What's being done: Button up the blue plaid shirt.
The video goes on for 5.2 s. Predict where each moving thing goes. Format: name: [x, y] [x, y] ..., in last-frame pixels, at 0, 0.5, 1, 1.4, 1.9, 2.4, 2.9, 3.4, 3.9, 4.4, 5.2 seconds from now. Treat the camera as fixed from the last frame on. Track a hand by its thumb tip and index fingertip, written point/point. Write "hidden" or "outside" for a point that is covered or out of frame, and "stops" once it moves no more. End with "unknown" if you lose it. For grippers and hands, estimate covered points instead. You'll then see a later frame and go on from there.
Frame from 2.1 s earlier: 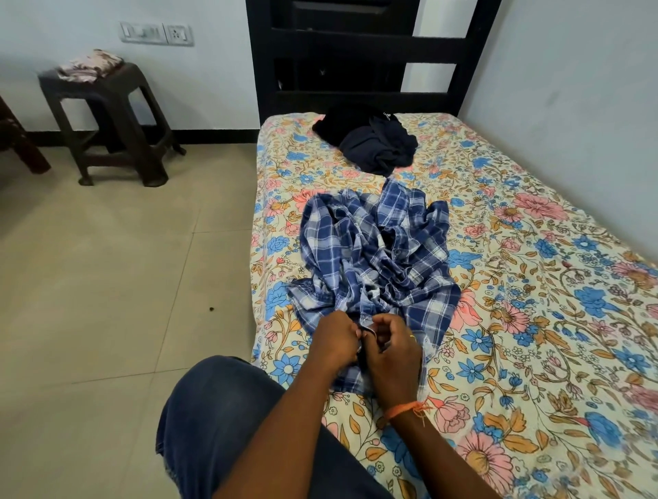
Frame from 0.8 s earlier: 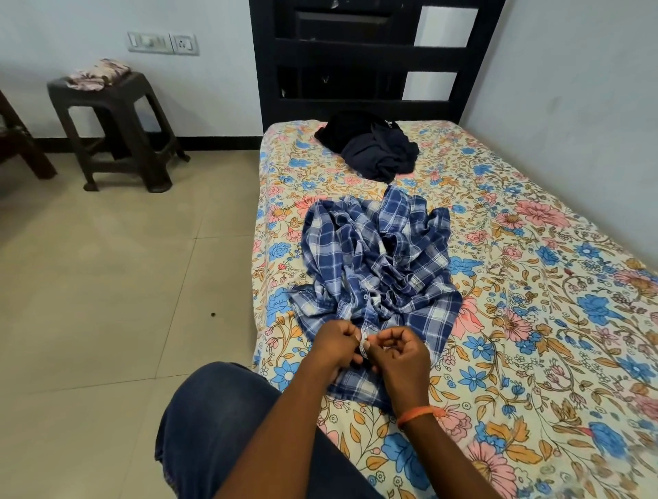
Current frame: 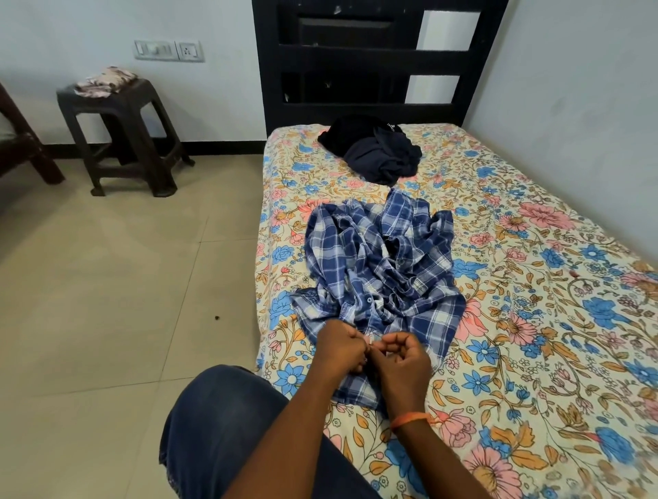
left hand: [363, 342]/[367, 349] [360, 332]/[365, 341] [373, 338]/[368, 350] [362, 340]/[360, 348] [356, 335]/[360, 344] [355, 338]/[354, 349] [361, 328]/[363, 341] [367, 323]/[369, 314] [358, 315]/[360, 309] [423, 340]/[413, 308] [403, 295]/[382, 285]
right hand: [368, 348]/[382, 343] [364, 346]/[380, 342] [372, 346]/[383, 339] [365, 348]/[383, 338] [360, 349]/[380, 335] [361, 351]/[377, 331] [366, 343]/[371, 343] [378, 336]/[380, 342] [369, 328]/[369, 335] [440, 313]/[449, 315] [442, 226]/[440, 220]

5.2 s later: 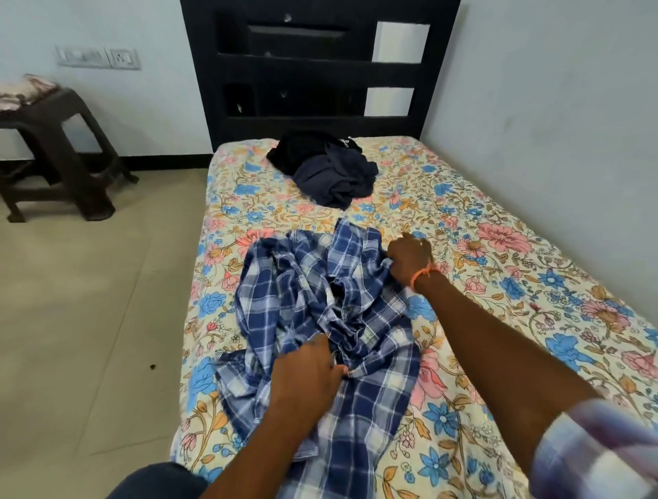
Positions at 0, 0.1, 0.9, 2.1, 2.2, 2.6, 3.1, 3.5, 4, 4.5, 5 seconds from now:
blue plaid shirt: [324, 334] [327, 321] [347, 335] [323, 350] [326, 354] [321, 356] [317, 353] [312, 358] [341, 337] [343, 336] [320, 364]
left hand: [346, 358]/[323, 344] [349, 347]/[326, 328] [301, 210]/[313, 207] [314, 377]/[305, 362] [307, 366]/[292, 364] [283, 332]/[283, 340] [232, 298]/[252, 287] [229, 250]/[234, 253] [391, 237]/[384, 164] [319, 186]/[334, 166] [429, 367]/[411, 353]
right hand: [394, 261]/[392, 253] [391, 253]/[397, 258] [395, 196]/[402, 206] [360, 335]/[366, 345] [362, 310]/[371, 316] [360, 303]/[365, 311] [372, 269]/[380, 278] [327, 326]/[340, 332] [374, 186]/[409, 198] [408, 326]/[405, 328] [413, 254]/[403, 273]

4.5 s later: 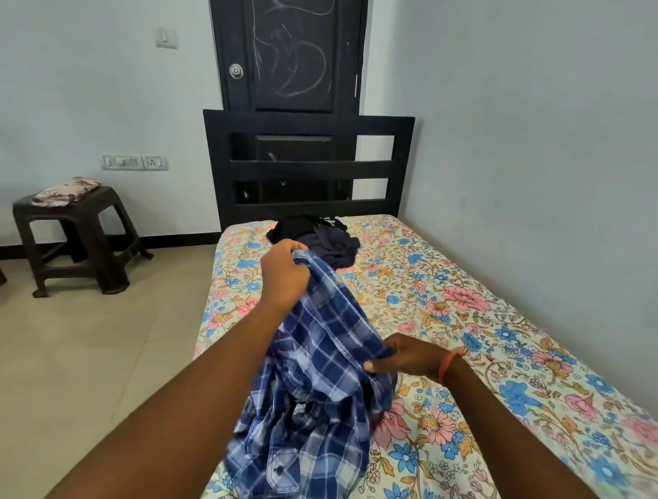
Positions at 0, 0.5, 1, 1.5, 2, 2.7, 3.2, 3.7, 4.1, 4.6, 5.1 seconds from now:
blue plaid shirt: [314, 376] [294, 395] [288, 404] [283, 400] [298, 408] [301, 409] [302, 412] [297, 411] stops
left hand: [295, 265]/[305, 251] [366, 388]/[360, 383] [290, 449]/[297, 444] [279, 426]/[291, 428] outside/[355, 490] [294, 493]/[301, 497] [304, 476]/[294, 495] [318, 490]/outside [319, 491]/[319, 498] stops
right hand: [364, 367]/[365, 371] [364, 310]/[357, 324] [297, 449]/[312, 451] [314, 440]/[316, 433] [373, 469]/[368, 472] outside outside outside outside/[335, 496] [337, 491]/[327, 487] outside/[329, 498]

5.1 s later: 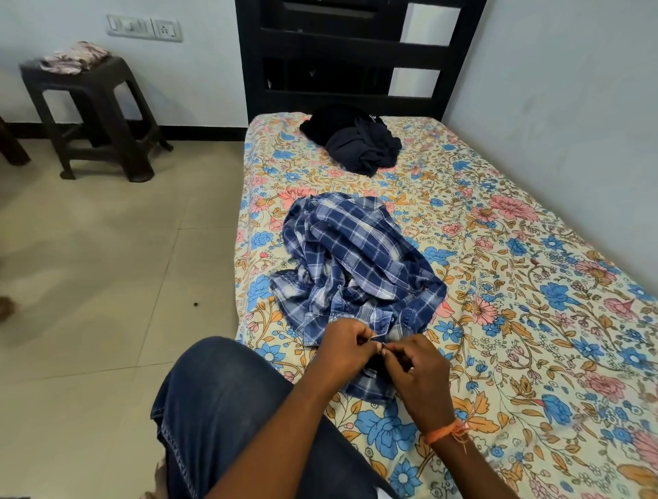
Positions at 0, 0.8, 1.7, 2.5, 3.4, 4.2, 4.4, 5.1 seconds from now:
left hand: [377, 342]/[377, 348] [380, 342]/[381, 346] [379, 344]/[379, 347] [376, 334]/[376, 342] [375, 341]/[375, 341] [358, 352]/[359, 363] [357, 348]/[353, 352] [371, 362]/[374, 335]
right hand: [385, 353]/[388, 349] [386, 352]/[390, 348] [385, 347]/[376, 337] [380, 356]/[384, 327] [383, 345]/[384, 343] [371, 379]/[384, 371] [392, 349]/[405, 356] [430, 332]/[432, 330]

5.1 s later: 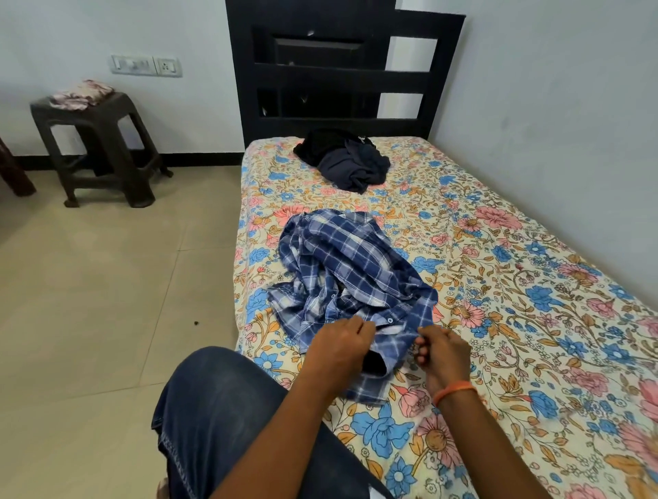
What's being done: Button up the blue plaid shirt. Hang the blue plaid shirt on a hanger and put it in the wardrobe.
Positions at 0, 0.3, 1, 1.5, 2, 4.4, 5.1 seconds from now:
blue plaid shirt: [351, 288] [351, 291] [328, 283] [282, 213] [320, 82] [342, 256] [339, 224]
green plastic hanger: hidden hidden hidden hidden hidden [435, 297] [458, 331]
left hand: [364, 365]/[365, 339] [369, 380]/[378, 367] [297, 298]/[302, 300] [252, 226]/[259, 225] [383, 176]/[374, 158] [303, 226]/[301, 222] [323, 215]/[311, 206]
right hand: [419, 334]/[420, 332] [413, 322]/[412, 316] [339, 307]/[340, 319] [273, 230]/[265, 241] [529, 284]/[511, 279] [405, 250]/[432, 266] [365, 208]/[367, 215]

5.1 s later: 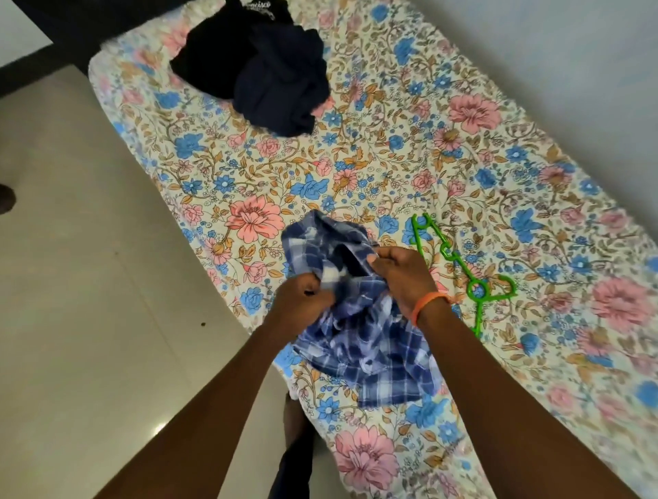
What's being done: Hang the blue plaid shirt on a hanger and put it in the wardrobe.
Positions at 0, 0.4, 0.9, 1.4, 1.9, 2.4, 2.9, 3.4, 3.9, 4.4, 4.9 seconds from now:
blue plaid shirt: [358, 314] [385, 344] hidden hidden hidden hidden hidden hidden [366, 187] [365, 220] [361, 243]
left hand: [330, 297]/[317, 303] [380, 281]/[366, 240] unknown
right hand: [369, 260]/[369, 257] [428, 236]/[419, 224] unknown

